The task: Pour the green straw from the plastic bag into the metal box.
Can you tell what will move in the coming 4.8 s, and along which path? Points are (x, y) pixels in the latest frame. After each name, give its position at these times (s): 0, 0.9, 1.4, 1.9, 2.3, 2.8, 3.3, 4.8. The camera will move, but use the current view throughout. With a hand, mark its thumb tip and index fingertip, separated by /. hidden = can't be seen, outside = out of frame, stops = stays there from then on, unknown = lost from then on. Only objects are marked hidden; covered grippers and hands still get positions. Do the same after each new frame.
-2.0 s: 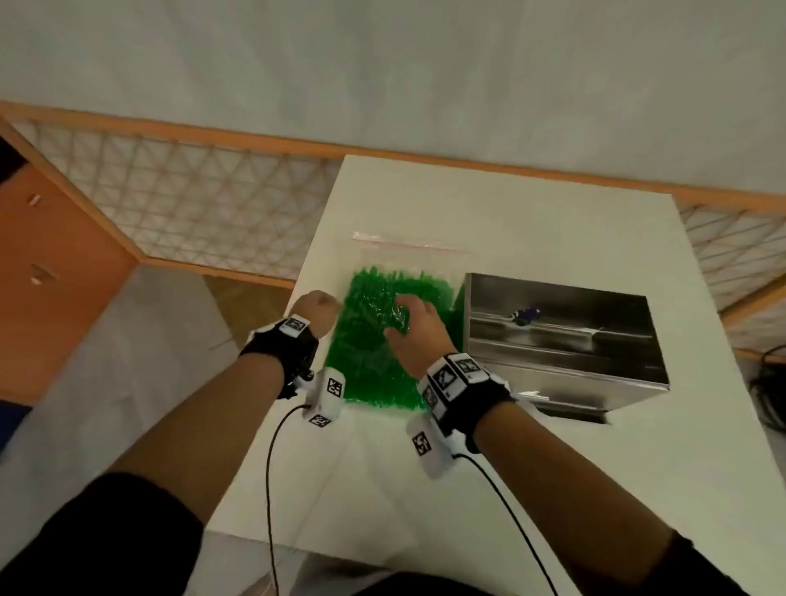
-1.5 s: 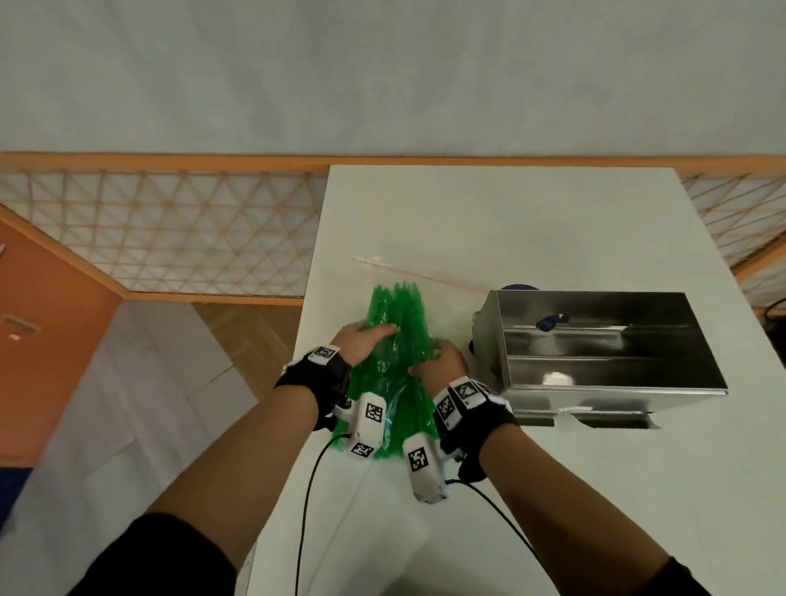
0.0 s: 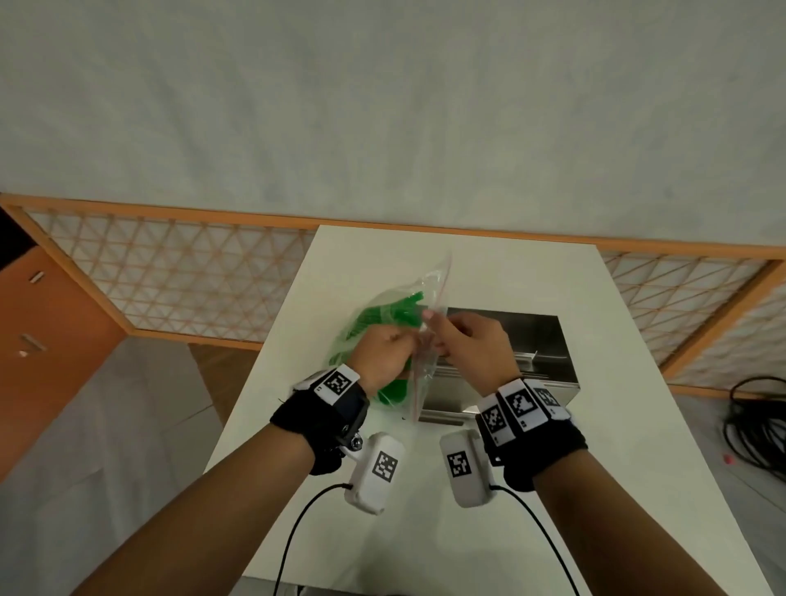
clear plastic zip bag: (395, 326) (412, 342) (415, 329) (409, 341) (403, 352) (367, 357) (395, 293) (436, 323)
bunch of green straws: (378, 334) (384, 351) (393, 348) (400, 349) (394, 353) (361, 357) (388, 288) (429, 341)
left hand: (418, 335)/(431, 344) (365, 321)/(362, 312) (373, 318)/(386, 278) (383, 302)/(387, 273) (352, 326)/(343, 347) (314, 319)/(303, 322) (343, 263)/(327, 237) (386, 294)/(396, 290)
right hand: (426, 310)/(428, 332) (497, 334)/(502, 336) (450, 337)/(462, 283) (470, 326)/(461, 324) (472, 355)/(470, 338) (438, 377)/(433, 355) (484, 353)/(481, 322) (468, 368)/(474, 324)

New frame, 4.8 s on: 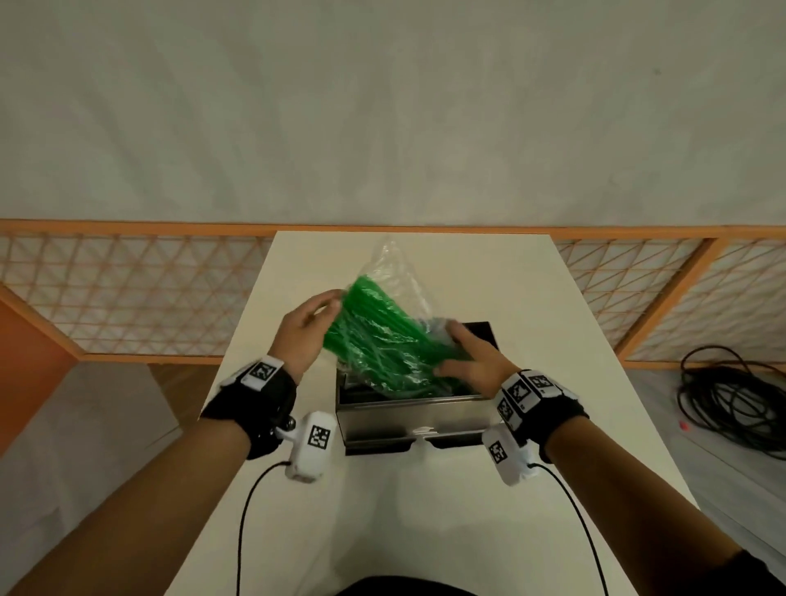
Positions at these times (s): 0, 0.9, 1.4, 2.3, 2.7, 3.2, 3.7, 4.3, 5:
clear plastic zip bag: (393, 326) (390, 322) (383, 330) (391, 320) (389, 332) (390, 331) (377, 322) (395, 337) (392, 321)
bunch of green straws: (387, 344) (383, 341) (376, 349) (380, 344) (386, 353) (384, 357) (374, 348) (394, 359) (394, 358)
left hand: (340, 300)/(350, 294) (324, 299)/(341, 303) (313, 300)/(339, 312) (318, 289)/(333, 290) (309, 282)/(323, 288) (315, 286)/(331, 291) (281, 250)/(317, 251) (341, 328)/(350, 318) (333, 289)/(342, 289)
right hand: (429, 367)/(433, 323) (432, 384)/(437, 327) (415, 390)/(432, 343) (458, 364)/(461, 354) (465, 334)/(459, 330) (457, 380)/(451, 356) (421, 333)/(417, 318) (431, 408)/(441, 355) (424, 314)/(426, 310)

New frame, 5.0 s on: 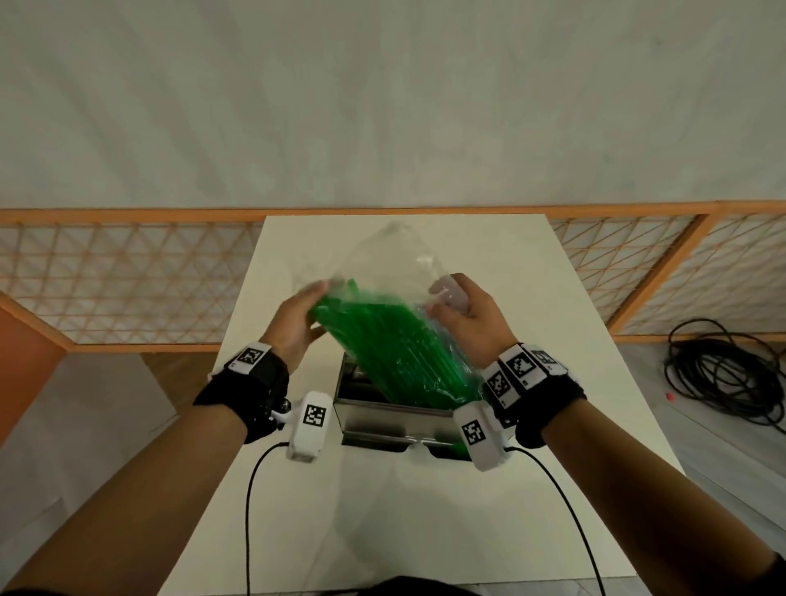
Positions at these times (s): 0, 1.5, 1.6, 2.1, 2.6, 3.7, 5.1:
clear plastic zip bag: (393, 313) (384, 337) (374, 319) (359, 311) (384, 322) (387, 323) (339, 218)
bunch of green straws: (395, 350) (391, 359) (390, 353) (380, 343) (392, 361) stops
left hand: (331, 282)/(340, 280) (305, 278)/(297, 252) (261, 249)/(275, 254) (268, 240)/(305, 255) (325, 268)/(344, 278) (330, 303)/(334, 293) (317, 226)/(330, 225)
right hand: (425, 306)/(427, 301) (415, 331)/(419, 319) (423, 313)/(427, 310) (414, 309)/(422, 316) (410, 328)/(421, 310) (418, 361)/(430, 312) (360, 332)/(398, 233)

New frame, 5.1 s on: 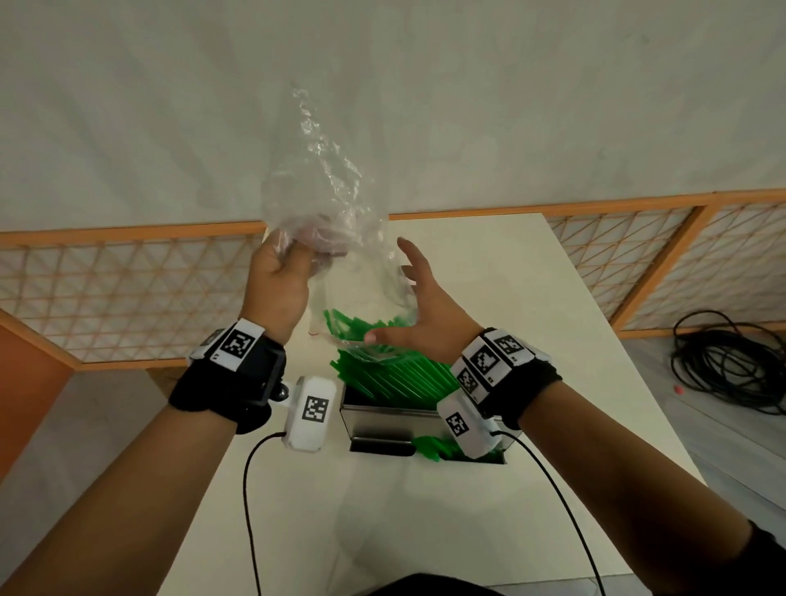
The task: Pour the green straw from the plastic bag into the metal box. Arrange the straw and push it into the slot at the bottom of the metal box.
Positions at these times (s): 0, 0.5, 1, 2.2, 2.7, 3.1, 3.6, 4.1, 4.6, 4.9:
clear plastic zip bag: (338, 227) (398, 242) (239, 227) (416, 319) stops
bunch of green straws: (393, 366) (393, 366) (393, 366) (393, 359) (393, 362) (396, 365) (420, 365) stops
left hand: (316, 236)/(329, 234) (388, 258)/(386, 225) (257, 250)/(244, 250) (347, 303)/(361, 305) (346, 308)/(368, 314) (353, 308)/(359, 302) (361, 321)/(366, 314) (439, 335)/(423, 287) (433, 431)/(448, 345) (419, 432)/(438, 346)

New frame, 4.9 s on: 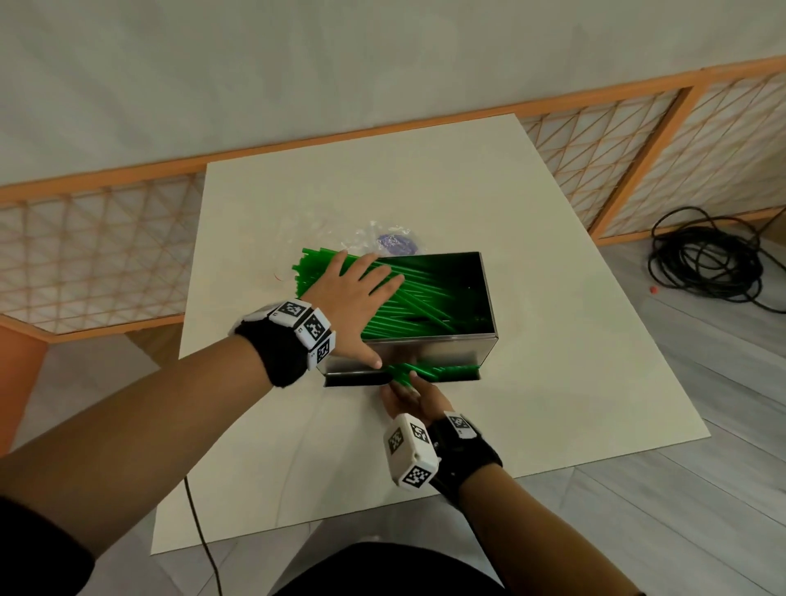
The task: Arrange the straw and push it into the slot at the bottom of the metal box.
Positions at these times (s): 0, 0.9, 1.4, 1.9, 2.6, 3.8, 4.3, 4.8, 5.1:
metal dispenser box: (409, 323) (413, 317) (415, 315) (414, 316) (414, 315) (416, 314) (417, 307) stops
left hand: (387, 361)/(400, 271) (392, 350)/(393, 260) (393, 352)/(393, 266) (390, 351)/(394, 266) (389, 352)/(395, 269) (391, 350)/(398, 265) (411, 328)/(396, 263) (409, 334)/(395, 264) (405, 342)/(400, 263)
right hand: (404, 372)/(388, 382) (412, 361)/(400, 358) (415, 357)/(408, 359) (408, 353)/(391, 360) (417, 363)/(403, 361) (429, 342)/(406, 340) (417, 349)/(416, 345) (413, 352)/(414, 350) (420, 345)/(413, 340)

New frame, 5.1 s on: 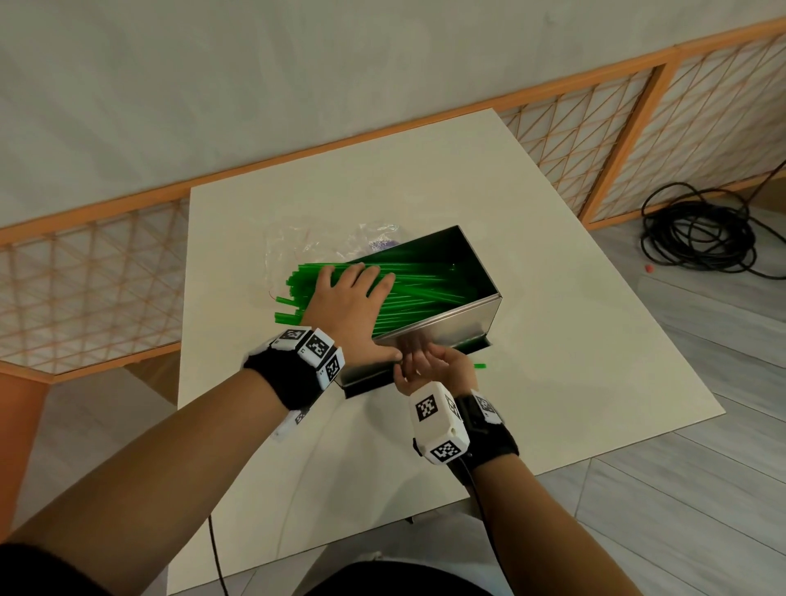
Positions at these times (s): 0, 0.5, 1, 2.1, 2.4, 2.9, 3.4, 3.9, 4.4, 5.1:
bunch of green straws: (381, 295) (373, 295) (372, 293) (367, 294) (360, 296) (376, 289) (384, 289) (384, 295) (382, 294) (366, 293)
single green straw: (478, 366) (478, 366) (440, 373) (419, 378) (419, 378) (419, 378) (446, 365) (466, 365) (459, 360) (440, 221)
left hand: (406, 350)/(392, 270) (420, 336)/(396, 269) (420, 338)/(398, 268) (290, 270)/(291, 264) (312, 257)/(271, 246) (413, 344)/(383, 263) (403, 342)/(382, 264) (406, 349)/(383, 268) (414, 343)/(384, 269) (415, 356)/(419, 347)
right hand: (422, 351)/(414, 345) (453, 360)/(447, 353) (461, 380)/(454, 373) (406, 309)/(414, 255) (401, 318)/(401, 261) (417, 307)/(411, 283) (456, 385)/(439, 364) (412, 365)/(410, 367) (444, 356)/(439, 352) (423, 237)/(430, 255)

